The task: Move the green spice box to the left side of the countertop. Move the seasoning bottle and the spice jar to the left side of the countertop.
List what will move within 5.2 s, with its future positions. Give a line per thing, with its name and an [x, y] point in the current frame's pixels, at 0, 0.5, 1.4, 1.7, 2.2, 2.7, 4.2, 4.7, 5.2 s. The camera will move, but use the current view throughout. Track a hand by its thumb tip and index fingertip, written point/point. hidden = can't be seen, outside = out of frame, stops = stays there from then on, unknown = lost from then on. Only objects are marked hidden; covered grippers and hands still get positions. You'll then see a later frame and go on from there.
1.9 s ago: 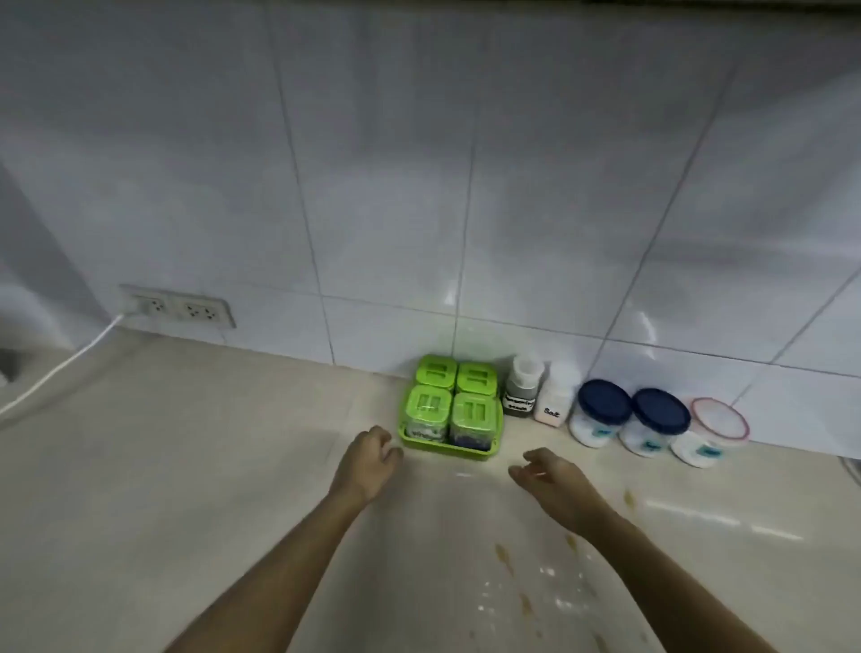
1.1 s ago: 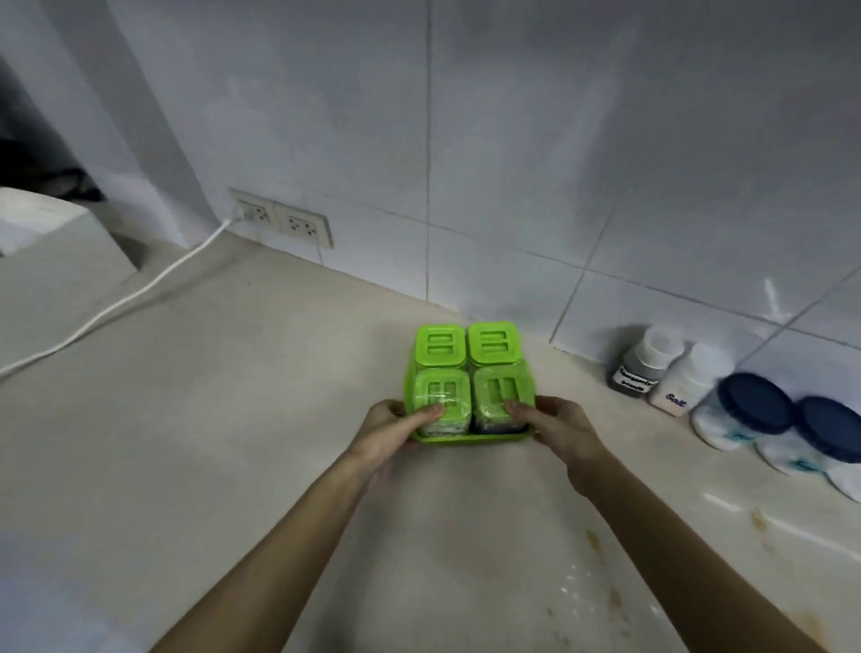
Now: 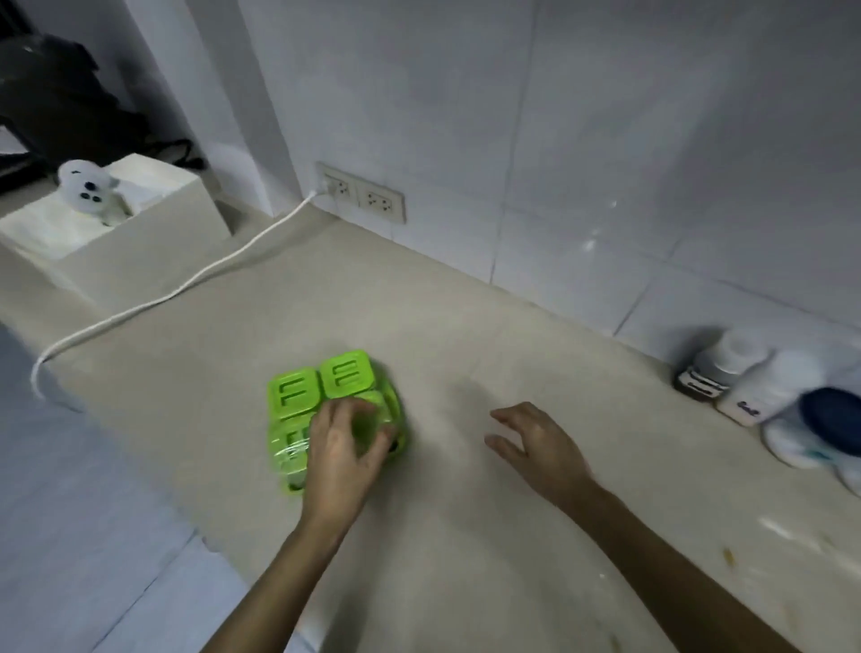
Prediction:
dark seasoning bottle: [717, 366] [721, 365] [484, 367] [405, 355] [409, 356] [401, 347] stops
white salt bottle: [770, 388] [770, 388] [556, 371] [442, 350] [443, 343] stops
blue-lidded spice jar: [817, 428] [817, 428] [817, 428] [817, 428] [817, 428] [817, 428] [463, 406] [427, 398] [426, 398]
blue-lidded spice jar: [852, 469] [852, 469] [852, 469] [852, 469] [852, 469] [852, 469] [512, 396] [490, 391] [492, 391]
left hand: [398, 427]/[385, 412] [745, 378]/[754, 325] [490, 366]/[487, 331] [404, 350]/[400, 317] [420, 339]/[406, 299] [679, 427]/[674, 405] [482, 435]/[453, 378] [445, 426]/[420, 383] [565, 454]/[564, 436]
right hand: [503, 438]/[508, 419] [826, 407]/[835, 375] [550, 368]/[550, 335] [440, 348]/[436, 318] [465, 344]/[466, 315] [821, 504]/[858, 474] [512, 424]/[533, 358] [476, 412]/[500, 357] [644, 459]/[654, 431]

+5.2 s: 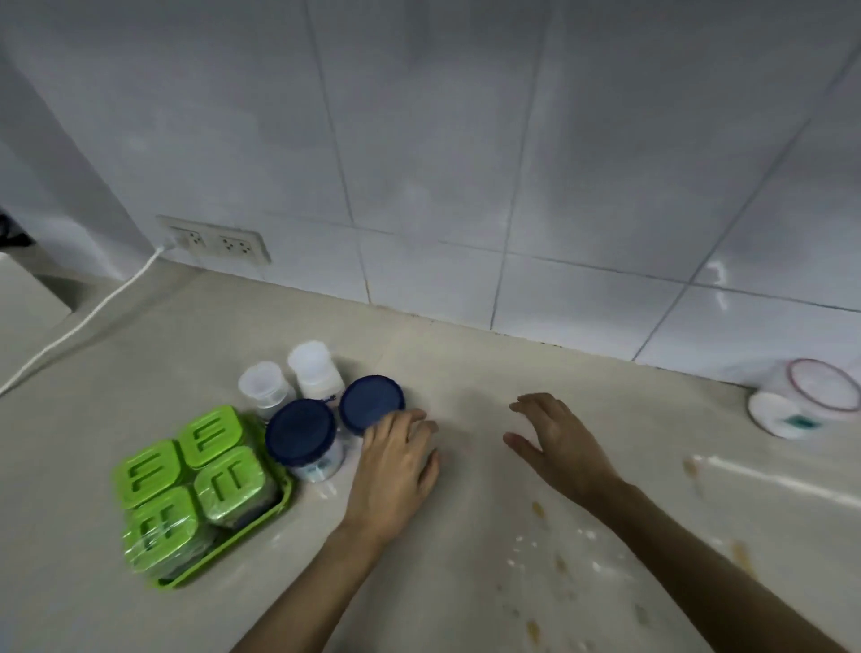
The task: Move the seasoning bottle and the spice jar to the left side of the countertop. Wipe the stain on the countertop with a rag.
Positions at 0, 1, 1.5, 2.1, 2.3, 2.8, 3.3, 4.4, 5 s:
clear jar with red-rimmed lid: [805, 399] [815, 404] [609, 423] [348, 485] stops
left hand: [446, 456]/[444, 437] [688, 438]/[669, 414] [500, 476]/[501, 458] [318, 591]/[316, 559] [318, 594]/[318, 567] outside outside outside/[441, 583] outside/[435, 579]
right hand: [521, 439]/[527, 409] [765, 426]/[808, 377] [584, 456]/[607, 387] [320, 532]/[339, 456] [324, 535]/[362, 450] outside outside outside outside/[647, 648]

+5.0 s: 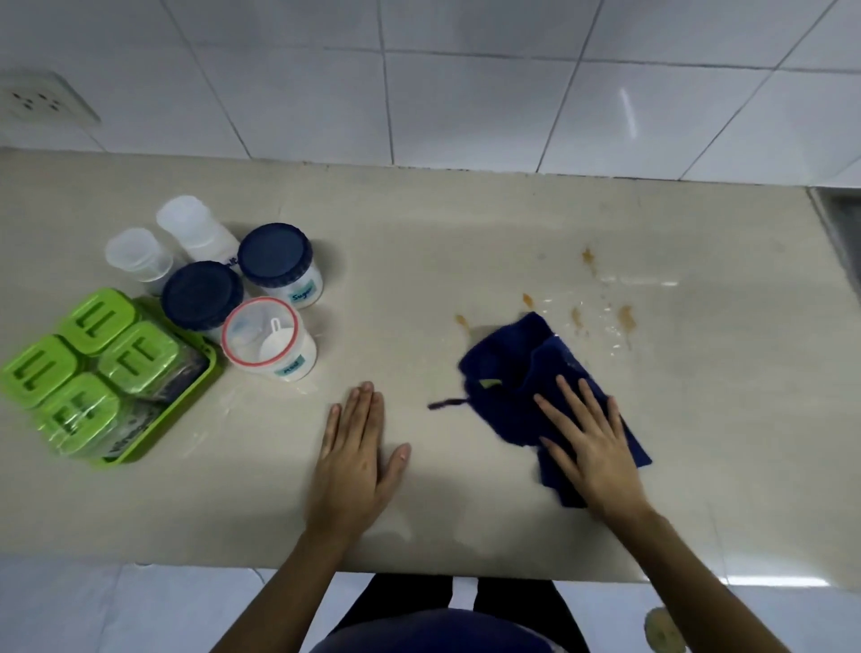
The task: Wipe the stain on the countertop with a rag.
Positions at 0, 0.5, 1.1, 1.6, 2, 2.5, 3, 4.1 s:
dark blue rag: [545, 401] [413, 365] [465, 356] [654, 339] [590, 343] [695, 259] [682, 252] [644, 321]
left hand: [402, 443]/[375, 394] [388, 433]/[357, 390] [390, 435]/[364, 389] [464, 420]/[443, 372] [518, 406]/[494, 360] stops
right hand: [553, 434]/[551, 395] [420, 402]/[405, 364] [453, 389]/[453, 349] [650, 371]/[654, 342] [570, 374]/[566, 338] [659, 270]/[675, 245] [671, 276]/[683, 247] [607, 363]/[614, 327]

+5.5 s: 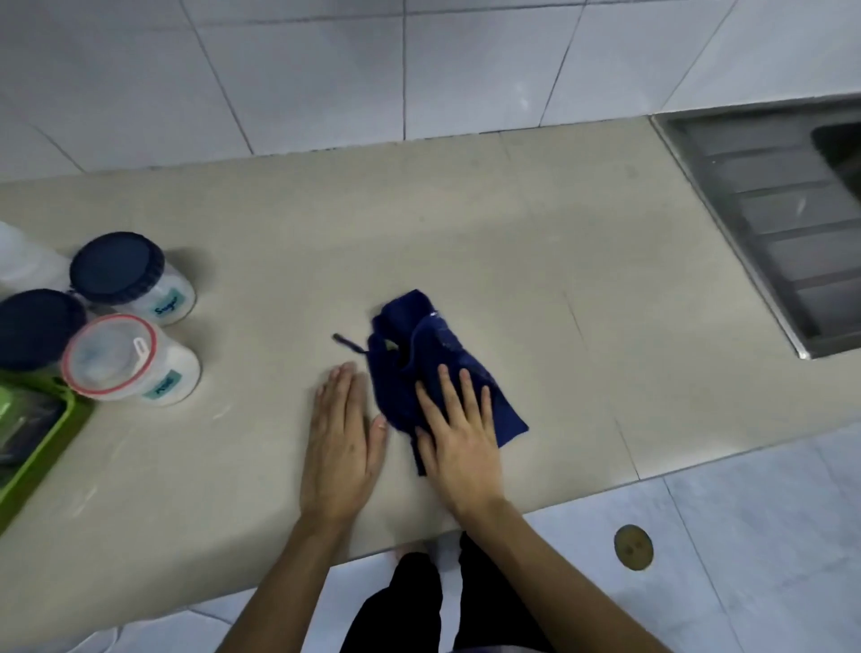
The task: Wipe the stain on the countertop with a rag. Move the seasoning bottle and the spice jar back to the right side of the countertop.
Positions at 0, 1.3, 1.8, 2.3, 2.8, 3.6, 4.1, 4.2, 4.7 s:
clear jar with red-rimmed lid: [129, 361] [129, 361] [129, 361] [161, 356] [312, 291] [547, 138] [555, 131] stops
dark blue rag: [433, 377] [617, 361] [652, 344] stops
left hand: [379, 411]/[356, 374] [534, 393]/[508, 362] [334, 410]/[307, 389] [245, 442]/[213, 413] [238, 430]/[218, 405] [434, 279]/[412, 264] [422, 281]/[404, 266] [415, 292]/[399, 276] [83, 330]/[0, 321]
right hand: [424, 426]/[424, 385] [694, 389]/[689, 359] [508, 391]/[500, 384] [98, 423]/[104, 333] [263, 326]/[264, 259] [538, 129]/[565, 91] [510, 169]/[528, 119] [479, 212]/[482, 172] [151, 305]/[121, 242]

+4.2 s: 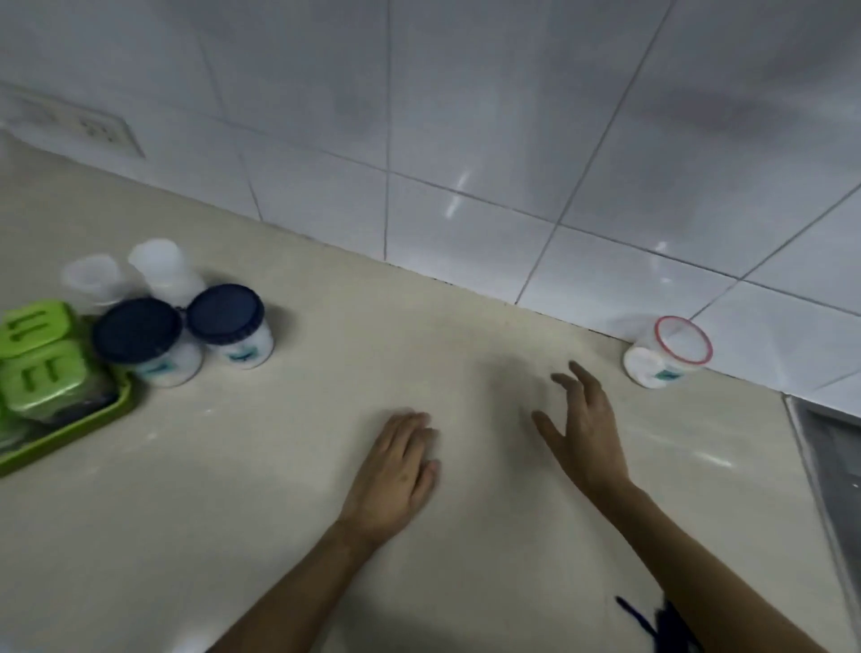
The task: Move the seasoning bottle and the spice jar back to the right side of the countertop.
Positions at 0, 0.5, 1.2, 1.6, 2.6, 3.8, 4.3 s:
dark seasoning bottle: [98, 281] [98, 281] [98, 281] [98, 281] [98, 281] [197, 307] [426, 294]
white salt bottle: [167, 271] [167, 271] [167, 271] [167, 271] [167, 271] [292, 297] [495, 292]
blue-lidded spice jar: [148, 342] [125, 340] [306, 335] [510, 327] [544, 311] stops
blue-lidded spice jar: [230, 324] [222, 325] [442, 331] [576, 340] [603, 336] stops
left hand: [431, 460]/[426, 433] [135, 358]/[85, 323] [310, 358]/[292, 311] [528, 349]/[512, 307] [437, 360]/[436, 335] [185, 291]/[196, 251] [436, 277]/[450, 253]
right hand: [533, 415]/[554, 379] [199, 360]/[214, 299] [410, 353]/[430, 298] [568, 351]/[598, 317] [513, 371]/[525, 335] [259, 280]/[251, 242] [498, 272]/[501, 237]

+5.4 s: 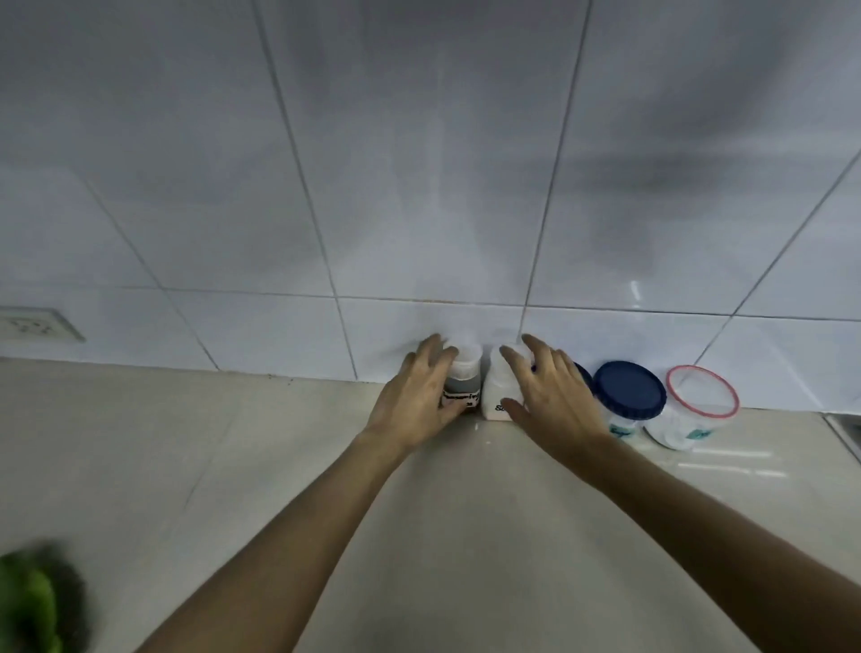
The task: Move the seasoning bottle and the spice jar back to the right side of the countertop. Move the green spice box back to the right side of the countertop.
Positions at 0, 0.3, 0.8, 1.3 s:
green spice box: [24, 606] [24, 606] outside [66, 603]
left hand: [459, 400]/[454, 352] [311, 505]/[309, 469] outside outside
right hand: [507, 403]/[508, 348] [398, 530]/[388, 465] outside [61, 623]/[107, 589]

